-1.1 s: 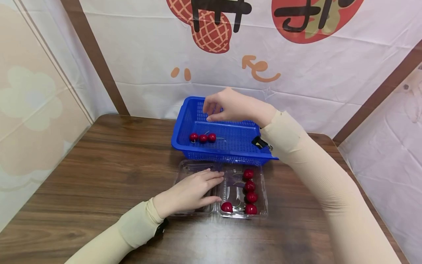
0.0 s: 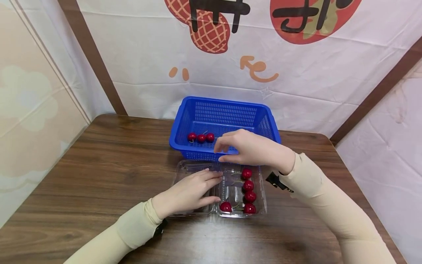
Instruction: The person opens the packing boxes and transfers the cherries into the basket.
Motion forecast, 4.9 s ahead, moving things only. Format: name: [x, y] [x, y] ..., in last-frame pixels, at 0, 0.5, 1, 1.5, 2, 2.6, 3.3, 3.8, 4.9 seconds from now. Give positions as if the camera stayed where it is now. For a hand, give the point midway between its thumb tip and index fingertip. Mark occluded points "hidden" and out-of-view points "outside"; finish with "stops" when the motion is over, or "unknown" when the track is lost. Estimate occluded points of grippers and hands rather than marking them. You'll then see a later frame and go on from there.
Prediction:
right hand: [209, 158] [213, 172] [213, 183] [218, 194] [217, 203] [217, 209] stops

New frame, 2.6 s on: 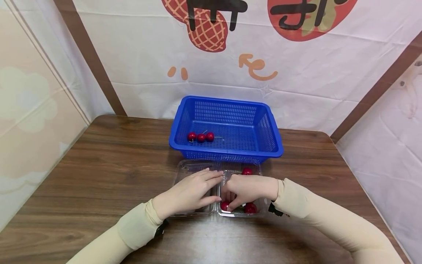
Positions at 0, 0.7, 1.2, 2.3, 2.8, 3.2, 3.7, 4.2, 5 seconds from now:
red cherry: [226, 206] [225, 206] [225, 206] [226, 205] [227, 203] [228, 196] [229, 184] [228, 167] [221, 148]
right hand: [217, 208] [218, 208] [217, 208] [218, 207] [218, 206] [220, 200] [221, 187] [219, 171] [213, 152]

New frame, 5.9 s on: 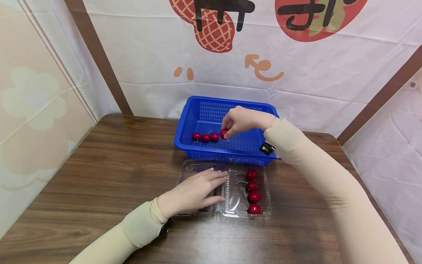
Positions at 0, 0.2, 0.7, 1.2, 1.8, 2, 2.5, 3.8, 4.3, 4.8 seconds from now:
red cherry: [214, 137] [214, 137] [214, 137] [214, 137] [214, 137] [214, 137] [216, 140] [216, 143] [220, 145] [220, 145]
red cherry: [224, 133] [223, 131] [220, 129] [221, 128] [221, 130] [221, 132] [222, 136] [216, 137] stops

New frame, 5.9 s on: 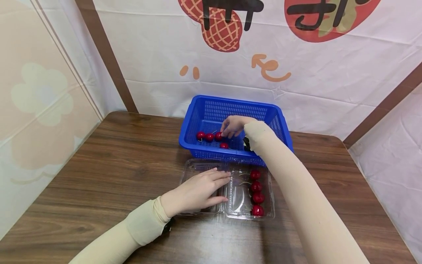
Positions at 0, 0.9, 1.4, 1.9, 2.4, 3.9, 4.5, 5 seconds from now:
right hand: [213, 134] [215, 131] [219, 126] [224, 129] [230, 146] [241, 198] [244, 208] [245, 210]

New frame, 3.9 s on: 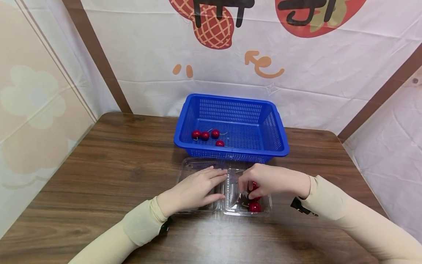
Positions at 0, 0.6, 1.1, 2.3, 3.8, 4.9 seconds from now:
red cherry: [255, 208] [254, 208] [253, 207] [248, 206] [246, 167] [238, 138]
right hand: [237, 196] [240, 206] [241, 208] [239, 208] [234, 169] [226, 140]

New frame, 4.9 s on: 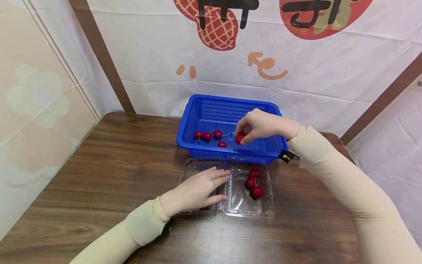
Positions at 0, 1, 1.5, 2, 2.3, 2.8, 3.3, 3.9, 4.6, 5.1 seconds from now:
red cherry: [241, 139] [232, 125] [231, 124] [230, 127] [229, 130] [231, 135] stops
right hand: [229, 141] [222, 126] [221, 124] [220, 126] [220, 130] [222, 135] [220, 136] [222, 133] [224, 122] [224, 123]

